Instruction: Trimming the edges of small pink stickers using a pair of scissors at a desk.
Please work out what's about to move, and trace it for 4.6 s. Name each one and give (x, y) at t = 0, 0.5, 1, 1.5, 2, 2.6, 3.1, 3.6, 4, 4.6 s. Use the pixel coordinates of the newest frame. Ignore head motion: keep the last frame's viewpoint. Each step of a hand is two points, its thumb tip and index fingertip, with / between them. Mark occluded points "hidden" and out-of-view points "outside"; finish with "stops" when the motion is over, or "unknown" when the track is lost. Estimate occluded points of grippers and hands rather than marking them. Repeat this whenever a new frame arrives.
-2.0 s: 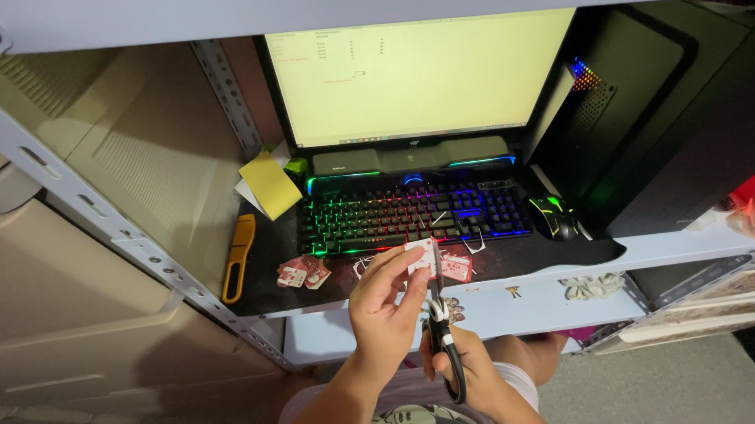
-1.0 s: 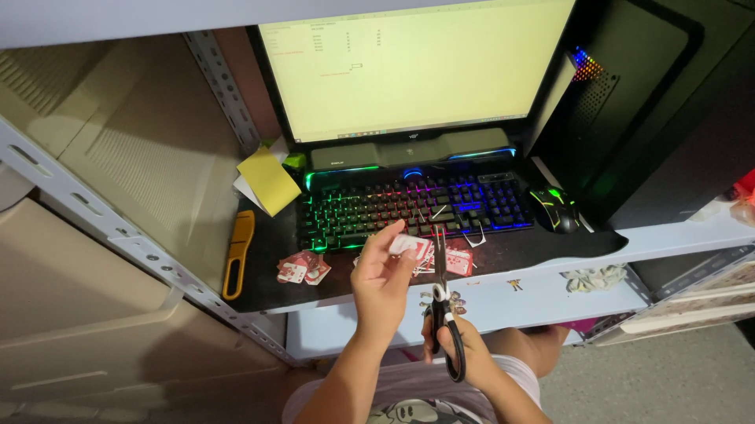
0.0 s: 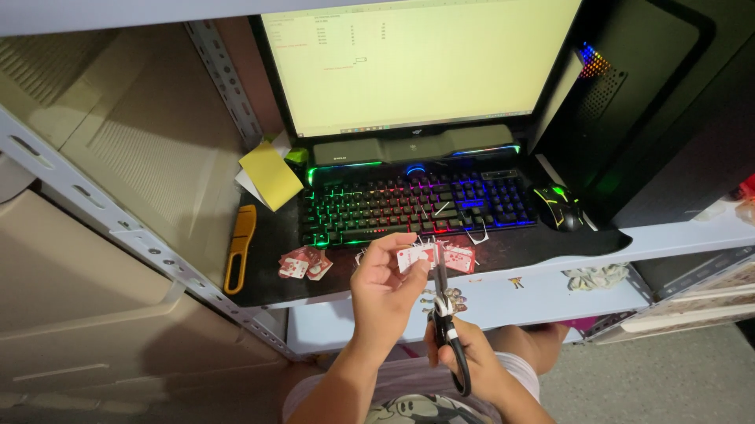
black-handled scissors: (444, 307) (443, 306) (443, 305) (442, 305) (439, 301) (434, 285) (437, 294) (458, 275) (501, 239) (439, 315)
white and red sticker: (418, 258) (417, 258) (417, 258) (416, 258) (415, 254) (411, 240) (405, 234) (409, 239) (425, 256) (416, 251)
left hand: (423, 263)/(414, 241) (423, 263)/(414, 242) (424, 263)/(416, 243) (424, 263)/(416, 243) (421, 258)/(414, 241) (415, 243)/(413, 230) (404, 238)/(413, 236) (405, 245)/(406, 267) (422, 265)/(433, 271) (417, 265)/(415, 253)
right hand: (447, 349)/(431, 355) (445, 350)/(430, 351) (445, 349)/(431, 356) (443, 347)/(432, 352) (438, 341)/(432, 348) (430, 314)/(431, 339) (437, 327)/(422, 340) (432, 308)/(425, 306) (433, 264)/(448, 256) (442, 357)/(423, 358)

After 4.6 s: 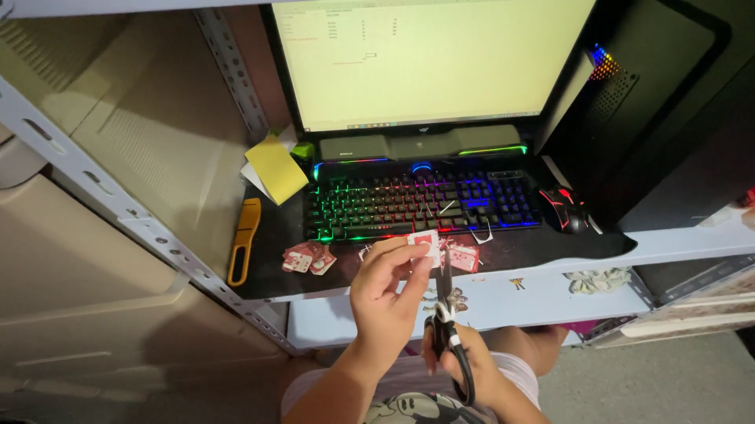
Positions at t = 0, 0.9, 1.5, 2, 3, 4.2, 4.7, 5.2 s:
black-handled scissors: (445, 313) (444, 314) (442, 316) (440, 315) (443, 312) (445, 298) (504, 268) (546, 216)
white and red sticker: (425, 249) (424, 248) (423, 249) (423, 250) (430, 256) (423, 242) (313, 243) hidden
left hand: (425, 262)/(424, 251) (427, 263)/(424, 245) (428, 264)/(425, 246) (426, 264)/(424, 246) (432, 270)/(430, 251) (406, 257)/(422, 235) (309, 246)/(308, 234) (300, 251)/(298, 245)
right hand: (447, 355)/(427, 356) (443, 358)/(430, 362) (443, 359)/(430, 363) (439, 360)/(429, 365) (437, 356)/(433, 365) (441, 330)/(431, 343) (484, 298)/(484, 303) (510, 234)/(507, 247)

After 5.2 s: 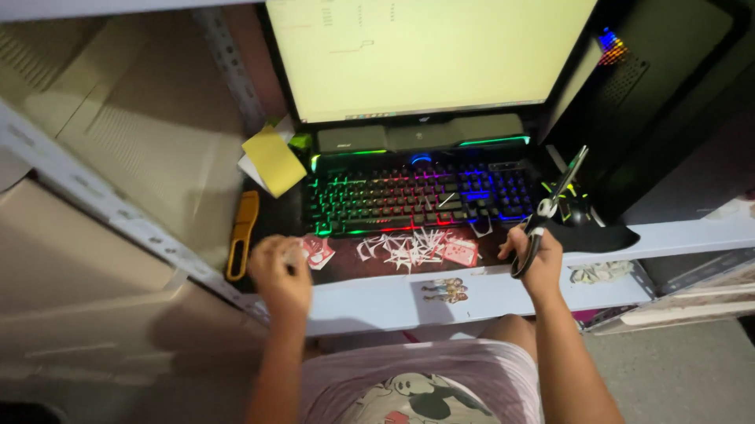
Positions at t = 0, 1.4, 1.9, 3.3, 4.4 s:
black-handled scissors: (546, 210) (548, 212) (545, 232) (441, 315) (441, 311)
pink patterned sticker: (459, 251) (457, 213) (415, 237) (408, 267) (413, 263)
left hand: (297, 246)/(295, 241) (448, 221)/(447, 216) (419, 244)/(411, 223) (420, 271)/(400, 243) (422, 269)/(409, 251)
right hand: (509, 227)/(506, 240) (510, 230)/(509, 238) (502, 251)/(497, 267) (440, 364)/(426, 368) (439, 359)/(428, 366)

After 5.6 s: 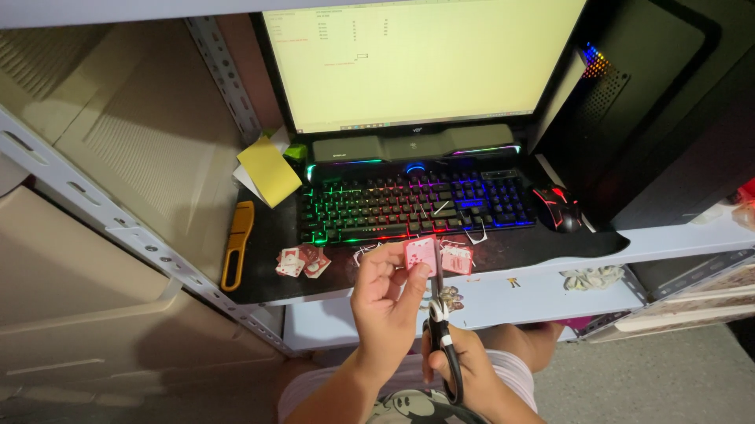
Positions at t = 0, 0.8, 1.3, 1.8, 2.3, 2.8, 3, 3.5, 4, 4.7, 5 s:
black-handled scissors: (439, 311) (440, 295) (454, 312) (450, 298) (445, 303) (447, 306) (463, 264) (461, 312) (454, 318) (446, 311) (444, 309)
pink patterned sticker: (420, 257) (428, 246) (440, 256) hidden hidden hidden (567, 323) (434, 255) (428, 261) (422, 259) (421, 258)
left hand: (422, 269)/(409, 252) (429, 253)/(422, 240) (456, 280)/(464, 283) (493, 395)/(498, 388) unknown
right hand: (435, 352)/(429, 370) (432, 321)/(433, 346) (442, 315)/(436, 338) (445, 322)/(439, 345) (438, 331)/(436, 355) (440, 336)/(439, 359) (455, 329)/(451, 352) (457, 350)/(437, 342) (452, 358)/(434, 354) (443, 352)/(429, 351) (442, 351)/(429, 352)

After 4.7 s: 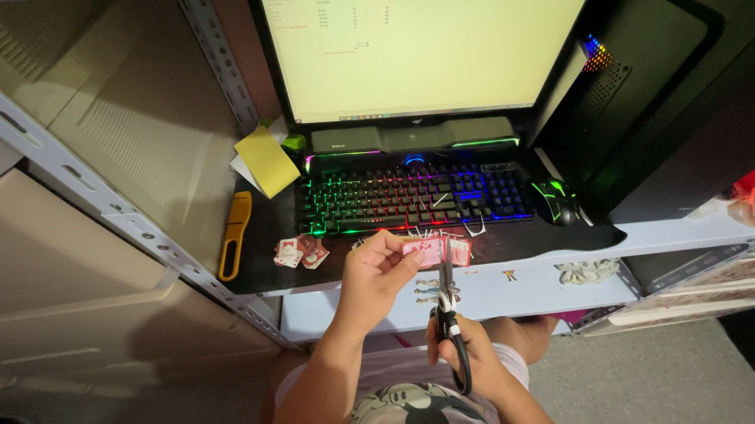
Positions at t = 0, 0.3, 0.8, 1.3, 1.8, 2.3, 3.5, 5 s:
black-handled scissors: (447, 304) (445, 302) (445, 300) (445, 298) (445, 297) (438, 289) (444, 305) (443, 303)
right hand: (444, 345)/(429, 344) (444, 343)/(430, 345) (442, 341)/(430, 343) (442, 340)/(431, 346) (440, 336)/(433, 346) (431, 320)/(433, 339) (445, 342)/(434, 352) (444, 342)/(437, 357)

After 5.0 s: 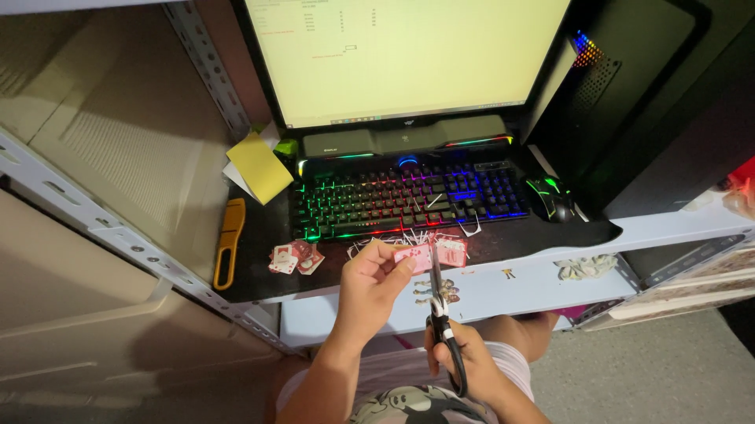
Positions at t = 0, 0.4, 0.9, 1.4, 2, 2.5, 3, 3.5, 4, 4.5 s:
black-handled scissors: (438, 306) (436, 303) (448, 292) (488, 262) (537, 234) (508, 241) (508, 239) (511, 236) stops
pink patterned sticker: (413, 259) (413, 256) (394, 244) hidden (363, 266) (381, 244) (372, 245) (371, 255) (374, 247) (387, 249)
left hand: (411, 261)/(407, 266) (412, 257)/(407, 262) (384, 249)/(386, 244) unknown
right hand: (439, 347)/(433, 362) (437, 342)/(431, 357) (439, 326)/(439, 332) (464, 294)/(472, 293) (490, 246)/(487, 258) (474, 253)/(485, 257) (474, 255)/(483, 259) (476, 252)/(484, 257) stops

